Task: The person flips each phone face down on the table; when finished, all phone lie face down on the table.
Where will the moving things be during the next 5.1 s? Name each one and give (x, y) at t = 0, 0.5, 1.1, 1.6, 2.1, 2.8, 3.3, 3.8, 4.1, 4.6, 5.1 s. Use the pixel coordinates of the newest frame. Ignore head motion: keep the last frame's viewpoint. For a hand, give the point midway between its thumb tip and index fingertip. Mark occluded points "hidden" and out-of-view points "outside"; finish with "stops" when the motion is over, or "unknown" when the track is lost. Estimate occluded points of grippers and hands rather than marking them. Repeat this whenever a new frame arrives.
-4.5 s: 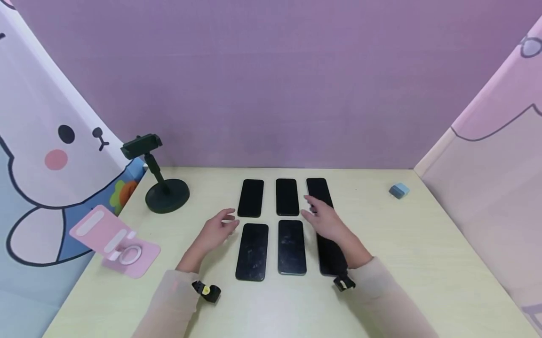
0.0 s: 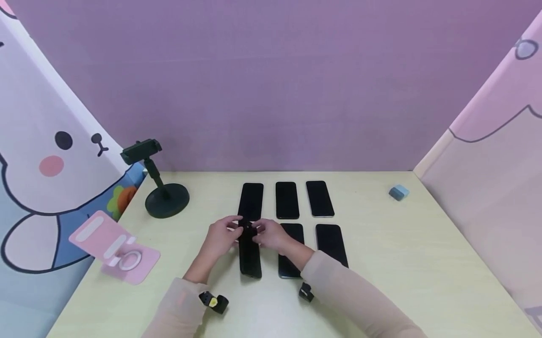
left hand: (240, 224) (236, 232) (236, 233) (253, 227) (277, 231) (281, 233) (281, 233) (286, 229) (291, 225) stops
right hand: (250, 234) (254, 235) (255, 235) (272, 225) (296, 232) (297, 234) (297, 232) (296, 222) stops

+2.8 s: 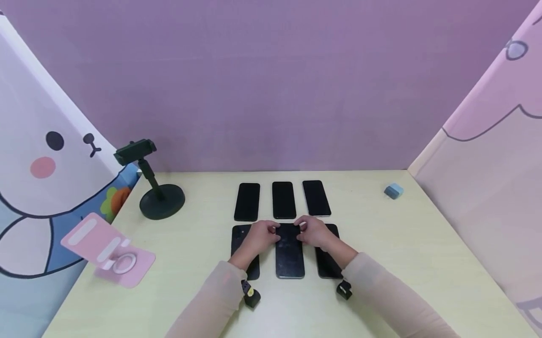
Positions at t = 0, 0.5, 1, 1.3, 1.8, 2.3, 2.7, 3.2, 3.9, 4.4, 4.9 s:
left hand: (278, 233) (278, 233) (283, 229) (288, 225) (288, 223) (286, 223) (281, 218) (275, 223) (273, 229) (274, 230) (277, 228)
right hand: (294, 233) (295, 232) (294, 222) (294, 220) (292, 220) (290, 220) (286, 227) (285, 234) (288, 234) (289, 234) (297, 230)

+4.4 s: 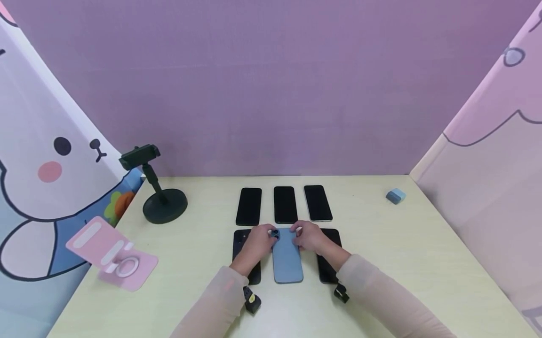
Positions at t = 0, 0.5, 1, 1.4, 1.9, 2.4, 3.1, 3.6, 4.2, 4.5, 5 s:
left hand: (275, 234) (278, 232) (311, 234) (316, 235) (317, 236) (317, 235) (325, 231) (328, 227) (327, 227) (325, 225) (320, 226)
right hand: (290, 238) (299, 234) (332, 232) (336, 236) (335, 236) (335, 235) (334, 223) (332, 226) (332, 226) (329, 227) (326, 237)

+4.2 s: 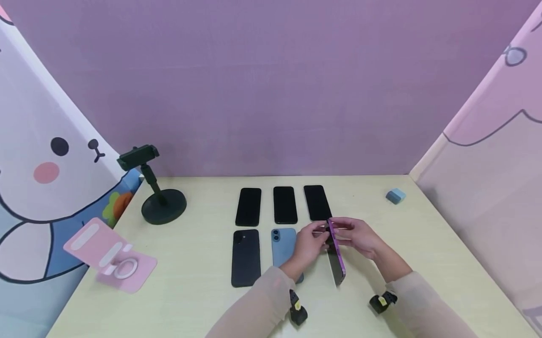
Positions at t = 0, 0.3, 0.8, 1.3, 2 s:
pink phone: (335, 253) (333, 252) (328, 254) stops
left hand: (327, 228) (325, 225) (320, 227) (315, 234) (314, 237)
right hand: (332, 226) (329, 228) (326, 237) stops

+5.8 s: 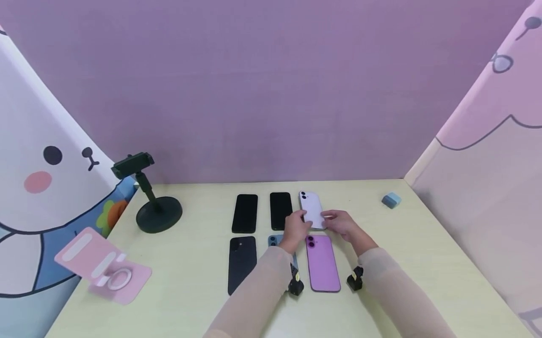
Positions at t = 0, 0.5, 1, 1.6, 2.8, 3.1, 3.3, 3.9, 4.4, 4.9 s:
left hand: (308, 216) (306, 218) (306, 222) (281, 213) (273, 221) (273, 220) (274, 220) (280, 216) (282, 209) (281, 208)
right hand: (321, 220) (321, 221) (321, 221) (301, 215) (289, 219) (289, 218) (289, 216) (285, 208) stops

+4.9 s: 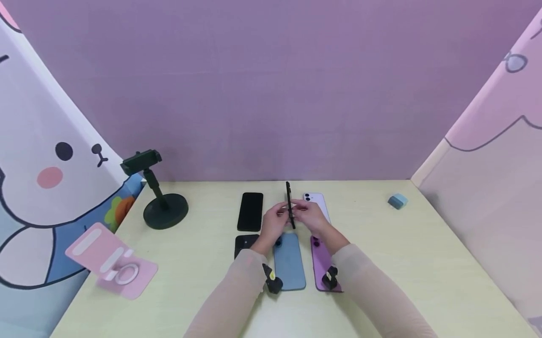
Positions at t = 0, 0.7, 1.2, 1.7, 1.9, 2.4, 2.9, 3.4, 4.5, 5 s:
left hand: (287, 207) (283, 206) (276, 216) (275, 219) (274, 220) (252, 213) (238, 219) (239, 221) (251, 212) (251, 209)
right hand: (290, 207) (290, 218) (289, 219) (289, 221) (289, 221) (265, 215) (256, 219) (256, 220) (257, 208) (256, 208)

